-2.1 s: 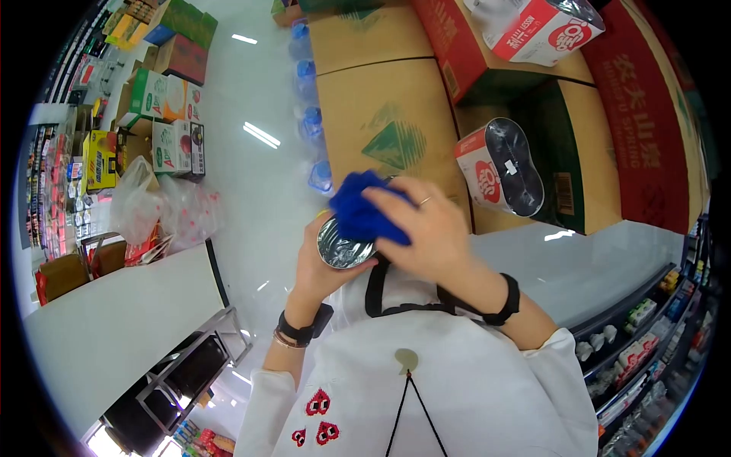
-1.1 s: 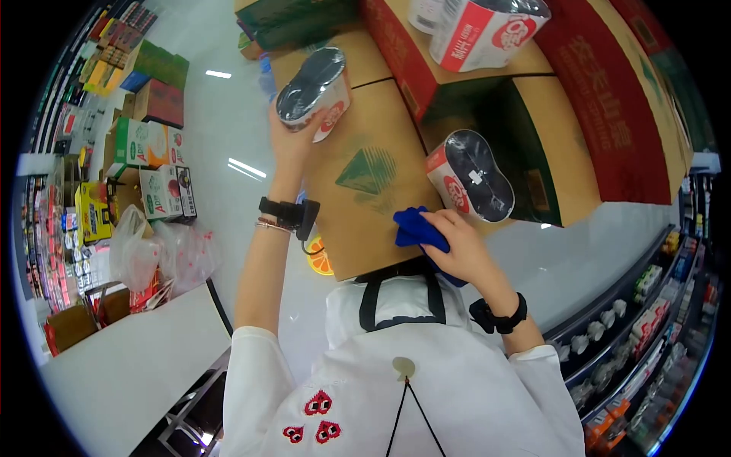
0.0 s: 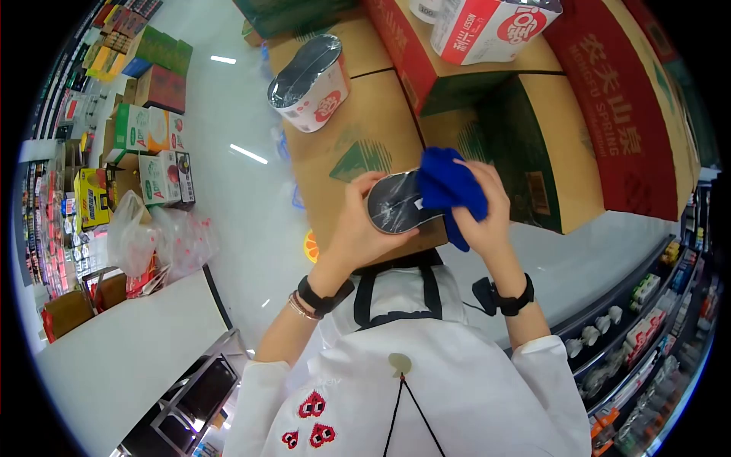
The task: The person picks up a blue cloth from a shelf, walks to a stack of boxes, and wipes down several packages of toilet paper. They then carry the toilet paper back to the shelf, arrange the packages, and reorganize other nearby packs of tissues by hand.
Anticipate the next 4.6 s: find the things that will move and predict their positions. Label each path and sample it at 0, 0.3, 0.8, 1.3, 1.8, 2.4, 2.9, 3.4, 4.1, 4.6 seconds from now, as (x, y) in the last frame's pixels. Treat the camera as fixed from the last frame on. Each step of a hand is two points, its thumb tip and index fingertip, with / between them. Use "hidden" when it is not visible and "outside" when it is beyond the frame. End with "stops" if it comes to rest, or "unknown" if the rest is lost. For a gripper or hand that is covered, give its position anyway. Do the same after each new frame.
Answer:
blue cloth: (451, 189) (367, 215) (453, 179) (409, 176) (373, 215) (367, 196) (376, 204) (403, 171) (405, 168) (398, 231)
red and white twin pack with black top: (409, 200) (418, 194) (410, 204) (378, 217) (366, 207) (371, 234) (344, 218) (349, 204) (370, 218) (381, 263)
left hand: (414, 228)/(379, 180) (406, 227)/(386, 185) (418, 233)/(371, 183) (404, 246)/(345, 209) (353, 212)/(311, 194) (387, 231)/(336, 200) (317, 219)/(292, 213) (322, 222)/(291, 212) (349, 249)/(340, 207) (387, 272)/(359, 243)
right hand: (459, 205)/(458, 164) (388, 239)/(379, 198) (458, 195)/(464, 153) (408, 180)/(416, 147) (378, 231)/(372, 180) (388, 207)/(364, 171) (384, 216)/(374, 175) (403, 177)/(397, 145) (407, 173)/(405, 139) (402, 236)/(390, 204)

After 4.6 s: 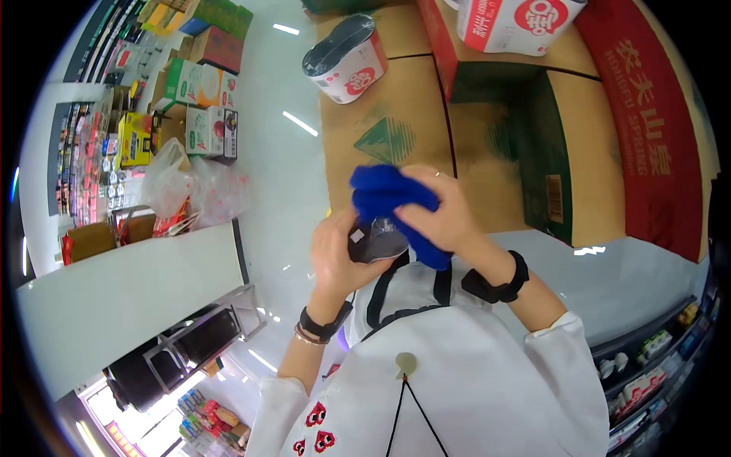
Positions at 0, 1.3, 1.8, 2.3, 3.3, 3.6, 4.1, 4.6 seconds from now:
blue cloth: (394, 201) (354, 170) (389, 169) (405, 158) (367, 203) (411, 163) (381, 157) (332, 232)
red and white twin pack with black top: (378, 232) (346, 204) (346, 202) (358, 203) (361, 189) (323, 198) (380, 171) (376, 178)
left hand: (384, 244)/(358, 208) (341, 201)/(307, 178) (331, 221)/(320, 193) (353, 239)/(343, 196) (374, 223)/(318, 193) (311, 220)/(280, 200) (383, 225)/(351, 183) (370, 213)/(349, 174)
right hand: (397, 206)/(391, 174) (376, 186)/(366, 141) (392, 177)/(387, 148) (399, 167)/(400, 135) (381, 229)/(367, 180) (411, 167)/(417, 138) (408, 187)/(389, 140) (366, 257)/(331, 224)

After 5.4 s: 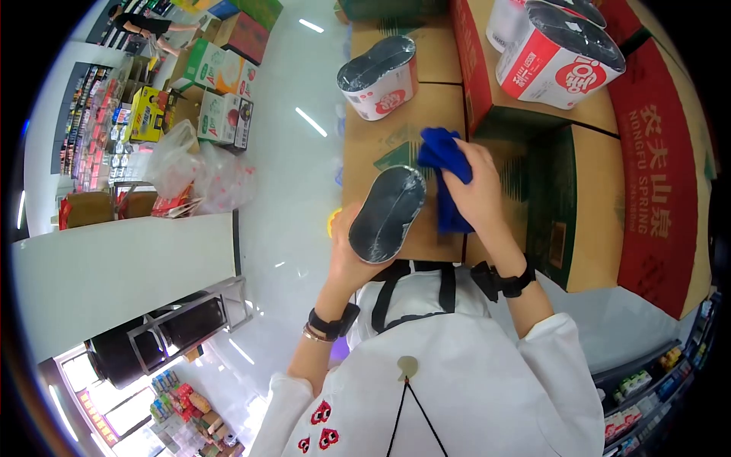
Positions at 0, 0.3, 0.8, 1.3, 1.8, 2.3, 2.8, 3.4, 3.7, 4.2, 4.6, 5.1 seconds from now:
blue cloth: (445, 167) (478, 167) (490, 190) (490, 190) (490, 190) (490, 190) (490, 190) (490, 190) (490, 190) hidden hidden hidden
red and white twin pack with black top: (378, 78) (378, 78) (378, 78) (381, 84) (402, 141) (404, 192) (421, 268) (484, 397) (527, 436) (571, 435) (611, 415) (629, 411)
red and white twin pack with black top: (387, 214) (383, 211) (379, 197) (380, 197) (345, 198) (356, 201) (359, 265) (479, 380) (547, 425) (586, 414) (628, 398) (650, 383)
left hand: (392, 246)/(366, 199) (389, 242)/(358, 201) (386, 237)/(358, 184) (384, 237)/(357, 186) (370, 228)/(327, 202) (318, 199)/(334, 183) (332, 245)/(359, 234) (496, 363)/(503, 351) (562, 420)/(562, 418) (592, 415)/(592, 407) (634, 398)/(631, 392) (656, 380)/(651, 378)
right hand: (447, 171)/(453, 138) (478, 180)/(488, 151) (401, 103)/(408, 56) (394, 99)/(395, 48) (402, 168)/(435, 134) (432, 167)/(428, 157) (452, 252)/(449, 211) (517, 415)/(517, 384) (535, 455)/(552, 440) (572, 451)/(591, 430) (614, 430)/(621, 412) (634, 421)/(633, 413)

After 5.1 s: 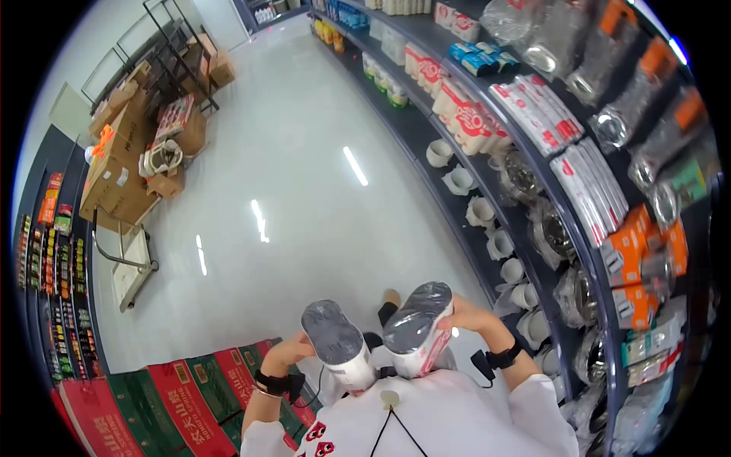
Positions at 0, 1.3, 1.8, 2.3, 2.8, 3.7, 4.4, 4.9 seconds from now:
red and white twin pack with black top: (419, 329) (384, 58) (436, 13) (434, 15) (437, 18) (452, 19) stops
red and white twin pack with black top: (339, 344) (349, 53) outside (416, 11) (419, 1) (434, 9) stops
left hand: (321, 350)/(332, 325) (345, 47)/(339, 51) (393, 0)/outside (421, 14)/(428, 14) (418, 9)/(426, 0) (430, 16)/(437, 4) (431, 17)/(438, 4) (404, 14)/(410, 6)
right hand: (432, 322)/(418, 293) (391, 52)/(406, 55) (433, 12)/(436, 11) (433, 17)/(441, 6) (433, 23)/(449, 9) (449, 24)/(457, 12) (451, 24)/(462, 11) (430, 38)/(435, 33)

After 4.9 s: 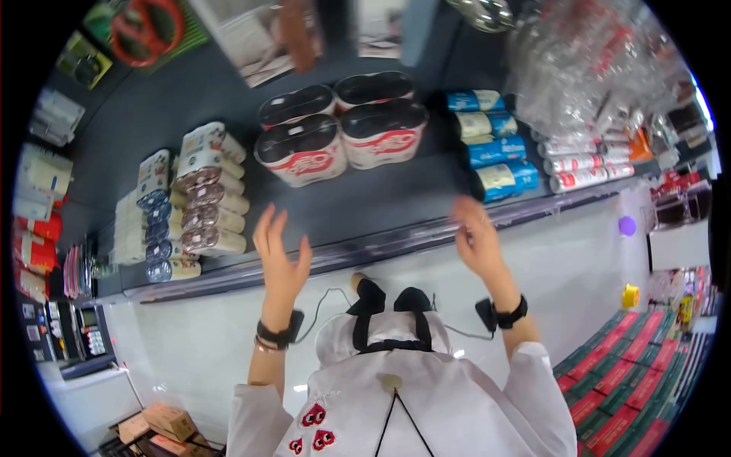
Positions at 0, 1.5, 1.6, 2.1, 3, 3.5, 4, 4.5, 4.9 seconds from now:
red and white twin pack with black top: hidden hidden hidden hidden (677, 370) (677, 370) (677, 370) (677, 368) (681, 340)
left hand: (303, 238)/(288, 212) (589, 272)/(589, 267) (603, 275)/(602, 271) (635, 280)/(633, 276) (663, 282)/(661, 281) (676, 310)/(675, 311) (683, 341)/(683, 345) (680, 360)/(681, 364) (684, 336)/(685, 342)
right hand: (459, 229)/(456, 214) (551, 374)/(549, 372) (555, 372)/(552, 370) (586, 352)/(582, 352) (631, 332)/(629, 332) (674, 327)/(675, 326) (686, 348)/(685, 357) (682, 370)/(678, 375) (687, 348)/(685, 352)

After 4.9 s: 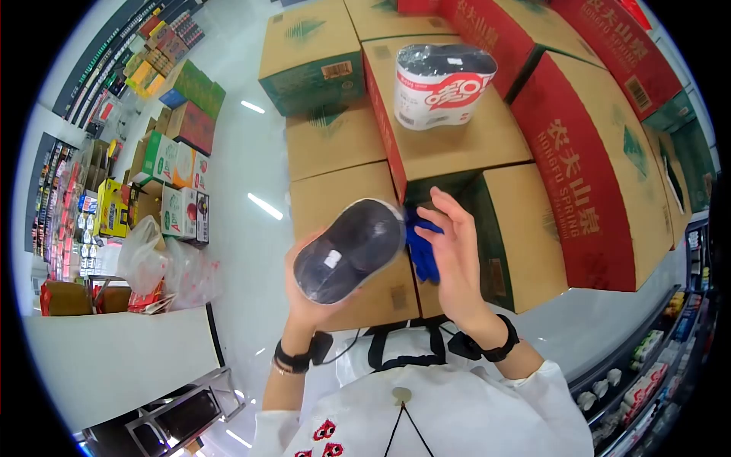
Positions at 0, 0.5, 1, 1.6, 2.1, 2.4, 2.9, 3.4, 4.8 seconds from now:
blue cloth: (423, 246) (423, 246) (407, 234) (416, 226) (325, 305) (358, 246) (383, 236) (347, 260) (379, 260)
red and white twin pack with black top: (349, 251) (345, 272) (349, 270) (355, 267) (355, 260) (353, 268) (350, 266) (348, 268) (368, 262)
left hand: (361, 284)/(314, 231) (358, 297)/(322, 267) (358, 296)/(322, 267) (361, 295)/(322, 267) (347, 295)/(326, 274) (359, 295)/(318, 269) (355, 295)/(320, 270) (321, 280)/(317, 268) (370, 292)/(331, 270)
right hand: (437, 236)/(430, 199) (409, 456)/outside (396, 236)/(393, 206) (389, 236)/(400, 203) (332, 317)/(308, 303) (354, 260)/(330, 239) (372, 245)/(357, 222) (344, 279)/(324, 262) (378, 273)/(361, 249)

